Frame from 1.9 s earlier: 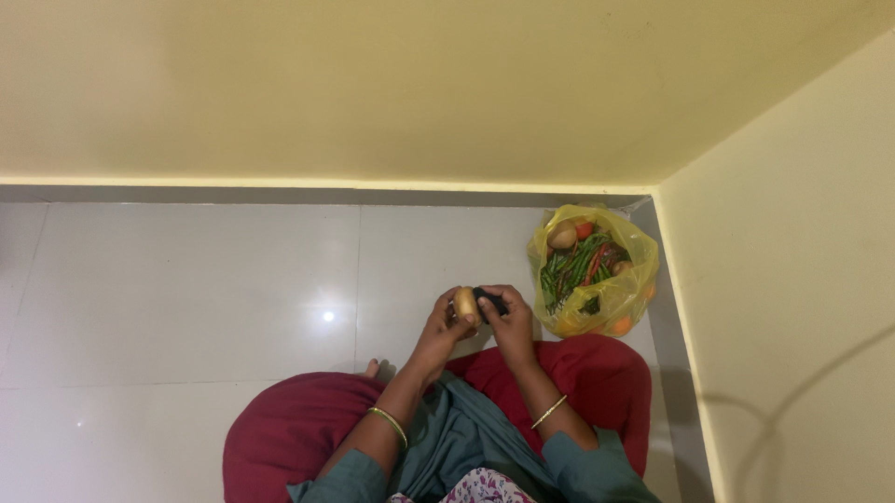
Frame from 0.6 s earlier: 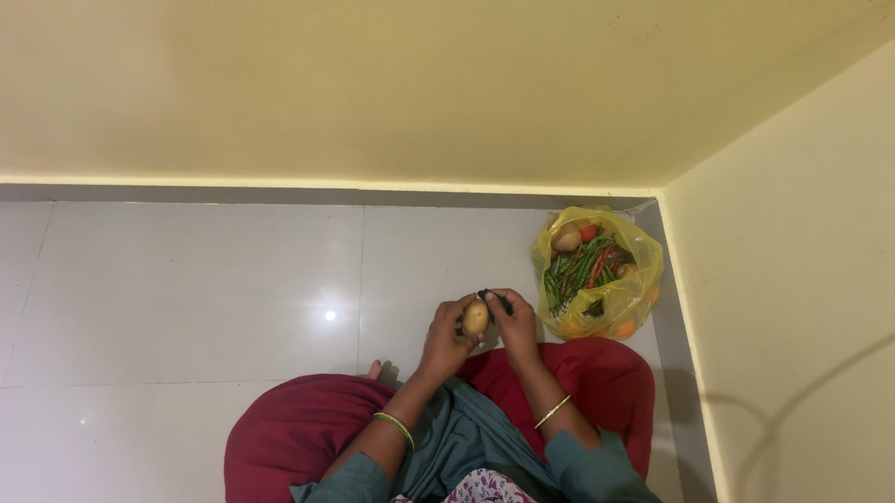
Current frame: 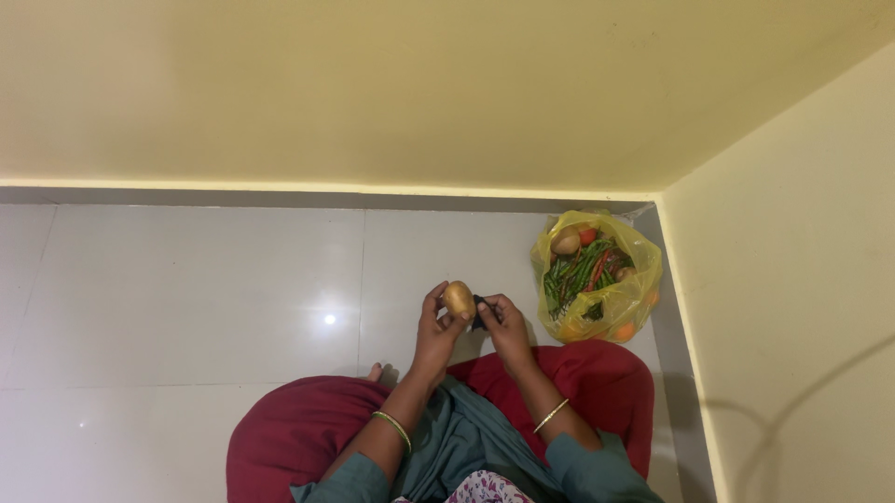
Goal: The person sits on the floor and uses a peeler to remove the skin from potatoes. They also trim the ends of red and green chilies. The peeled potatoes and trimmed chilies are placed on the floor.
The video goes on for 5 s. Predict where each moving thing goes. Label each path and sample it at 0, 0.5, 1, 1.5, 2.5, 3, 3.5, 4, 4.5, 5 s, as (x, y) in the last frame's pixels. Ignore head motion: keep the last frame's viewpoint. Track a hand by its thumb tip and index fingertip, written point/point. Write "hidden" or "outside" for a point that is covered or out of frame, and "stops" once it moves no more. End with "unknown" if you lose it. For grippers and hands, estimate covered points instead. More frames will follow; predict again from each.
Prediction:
light brown potato: (459, 299) (471, 308) (474, 312) (450, 300) (467, 300) (469, 316) (472, 308) (460, 302) (470, 303) (459, 297)
left hand: (467, 314)/(447, 284) (478, 323)/(464, 293) (482, 326)/(466, 293) (461, 309)/(437, 292) (466, 315)/(447, 286) (485, 330)/(467, 294) (480, 319)/(466, 295) (455, 301)/(464, 300) (458, 305)/(468, 299) (465, 312)/(452, 290)
right hand: (480, 304)/(477, 306) (488, 300)/(486, 296) (495, 294)/(486, 297) (477, 308)/(477, 302) (492, 298)/(485, 300) (484, 301)/(482, 299) (489, 298)/(482, 301) (479, 307)/(481, 302) (493, 299)/(487, 303) (476, 308)/(480, 303)

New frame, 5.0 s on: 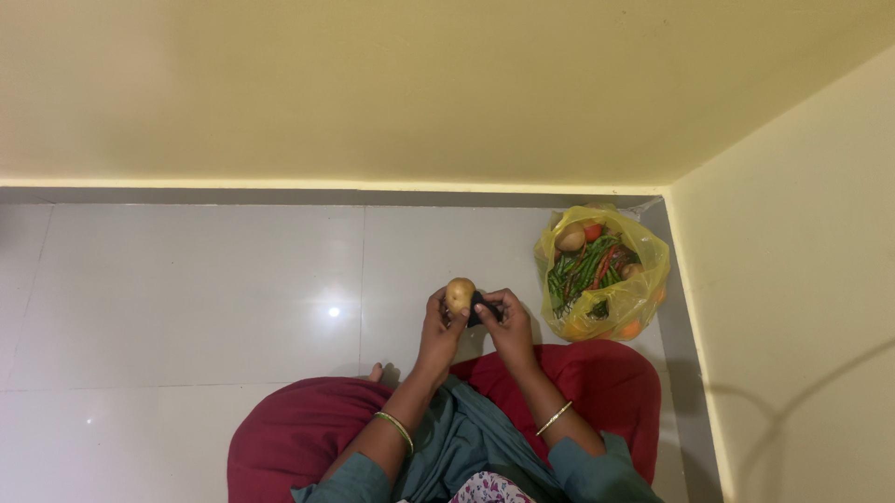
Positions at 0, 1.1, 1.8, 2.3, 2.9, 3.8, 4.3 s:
light brown potato: (460, 295) (464, 311) (486, 320) (451, 295) (475, 312) (451, 304) (458, 303)
left hand: (466, 309)/(453, 288) (473, 328)/(458, 290) (492, 343)/(482, 299) (464, 311)/(438, 286) (483, 333)/(466, 292) (467, 313)/(448, 287) (469, 311)/(445, 290)
right hand: (477, 306)/(482, 300) (469, 313)/(477, 306) (499, 291)/(495, 300) (474, 304)/(476, 303) (491, 293)/(483, 285) (474, 307)/(473, 295) (485, 296)/(480, 289)

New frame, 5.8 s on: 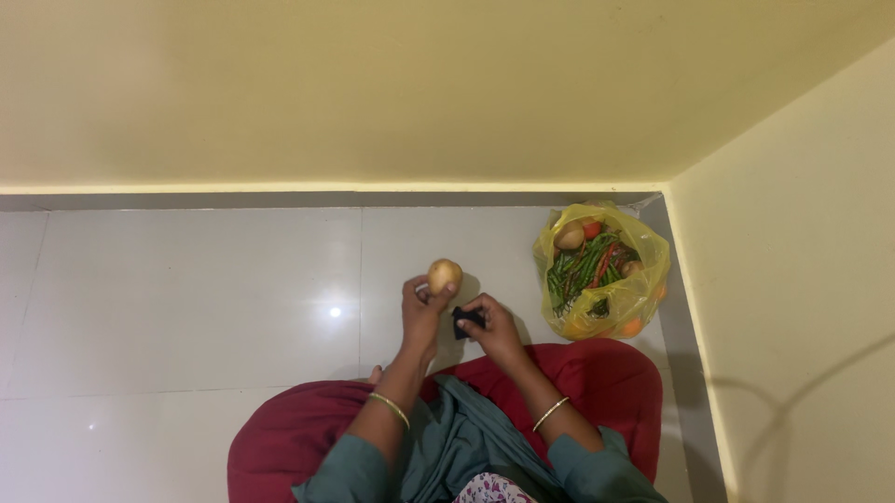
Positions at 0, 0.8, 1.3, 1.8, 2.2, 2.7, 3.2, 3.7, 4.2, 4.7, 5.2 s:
light brown potato: (445, 277) (398, 238) (401, 236) (391, 231) (395, 233) (395, 228) stops
small black peeler: (468, 321) (467, 330) (469, 331) (469, 329) (467, 330) (468, 329) (468, 329) (470, 322) (555, 273) (609, 267) hidden
left hand: (452, 286)/(432, 278) (412, 243)/(388, 234) (414, 239)/(392, 233) (404, 235)/(379, 229) (409, 238)/(383, 231) (408, 234)/(381, 228) (404, 237)/(380, 228) (402, 241)/(371, 223) (396, 235)/(377, 217) (390, 305)/(386, 286) (417, 299)/(414, 285)
right hand: (460, 323)/(466, 312) (460, 332)/(467, 321) (462, 332)/(468, 323) (461, 330)/(466, 319) (460, 331)/(464, 320) (461, 329)/(465, 318) (461, 330)/(465, 318) (465, 324)/(461, 308) (552, 269)/(546, 258) (590, 270)/(597, 265) (589, 274)/(607, 261)

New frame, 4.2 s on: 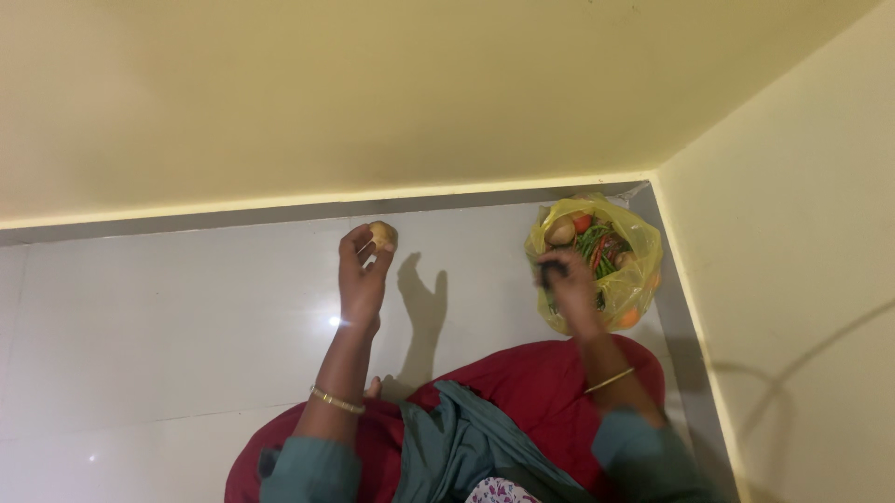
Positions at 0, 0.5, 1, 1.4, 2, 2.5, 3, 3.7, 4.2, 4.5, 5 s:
small black peeler: (551, 272) (605, 262) hidden hidden hidden hidden hidden (533, 335) (563, 311) (546, 315) (509, 325)
pair of long red chilies: (597, 254) hidden hidden hidden (588, 263) (603, 259) (618, 261) (509, 319) (516, 303) (492, 293) (494, 307)
left hand: (389, 246)/(368, 229) (388, 319)/(382, 299) (414, 309)/(410, 295) (417, 311)/(414, 298) (433, 320)/(430, 304) (446, 324)/(444, 309) (451, 326)/(448, 310) (464, 324)/(468, 314) (459, 326)/(465, 327) (449, 314)/(455, 313) (482, 338)/(478, 335)
right hand: (548, 268)/(542, 258) (586, 266)/(592, 260) (585, 270)/(602, 256) (588, 263)/(603, 253) (588, 264)/(595, 268) (600, 274)/(614, 272) (612, 267)/(620, 270) (521, 313)/(522, 309) (561, 285)/(564, 282) (537, 290)/(541, 288) (498, 303)/(502, 305)

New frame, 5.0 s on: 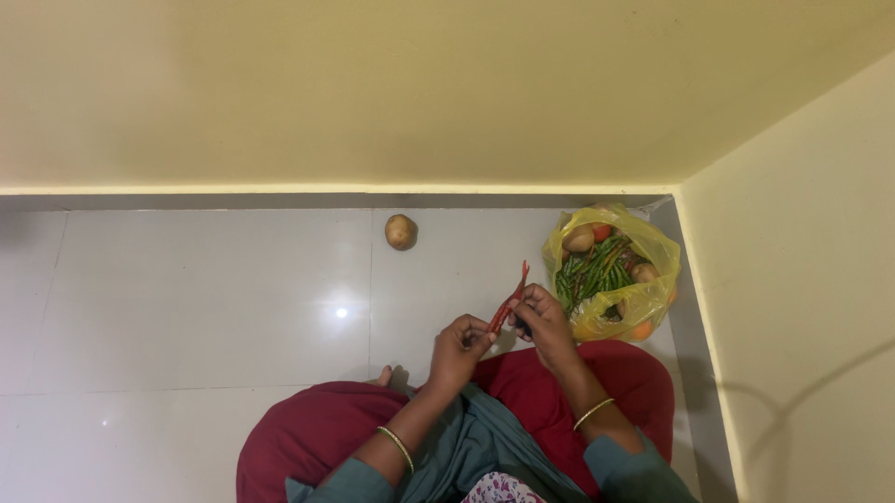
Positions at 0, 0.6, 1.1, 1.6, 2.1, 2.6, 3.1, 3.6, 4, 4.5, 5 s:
small black peeler: (522, 324) (521, 324) (522, 324) (520, 323) (518, 316) (501, 315) (498, 315) (516, 306) (538, 296) (505, 311) (511, 311)
pair of long red chilies: (509, 303) (505, 300) (508, 302) (509, 303) (506, 298) (494, 291) (495, 290) (508, 308) (521, 321) (497, 295) (504, 297)
left hand: (494, 335)/(491, 332) (494, 332)/(488, 326) (497, 335)/(494, 328) (489, 328)/(489, 323) (493, 332)/(495, 331) (487, 328)/(492, 329) (489, 329)/(492, 327) (502, 342)/(504, 343) (509, 351)/(512, 349) (496, 333)/(499, 332) (497, 333)/(499, 331)
right hand: (512, 301)/(517, 304) (515, 301)/(521, 306) (515, 303)/(521, 294) (514, 302)/(519, 293) (520, 293)/(527, 281) (514, 300)/(502, 296) (490, 319)/(497, 301) (509, 302)/(522, 287) (532, 287)/(545, 273) (502, 300)/(490, 288) (510, 297)/(499, 298)

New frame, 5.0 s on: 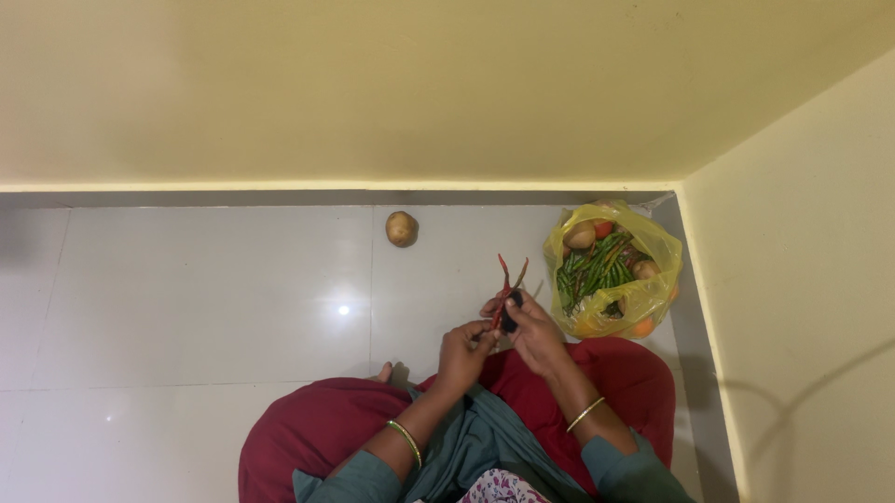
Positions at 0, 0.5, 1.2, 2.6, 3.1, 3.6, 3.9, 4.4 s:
small black peeler: (510, 310) (541, 292) (499, 313) (512, 305) (504, 309) (520, 298) (535, 293) (500, 309)
pair of long red chilies: (503, 296) (520, 320) (492, 289) (501, 295) (493, 287) (508, 316) (516, 325) (488, 291)
left hand: (496, 332)/(498, 330) (508, 348)/(509, 346) (488, 329)/(495, 326) (505, 335)/(505, 334) (494, 329)/(492, 322) (507, 354)/(501, 348) (510, 361)/(505, 355) (487, 329)/(485, 327)
right hand: (510, 297)/(498, 297) (539, 282)/(532, 270) (490, 311)/(480, 302) (505, 298)/(492, 284) (492, 312)/(483, 305) (506, 300)/(505, 280) (520, 291)/(521, 274) (487, 312)/(480, 293)

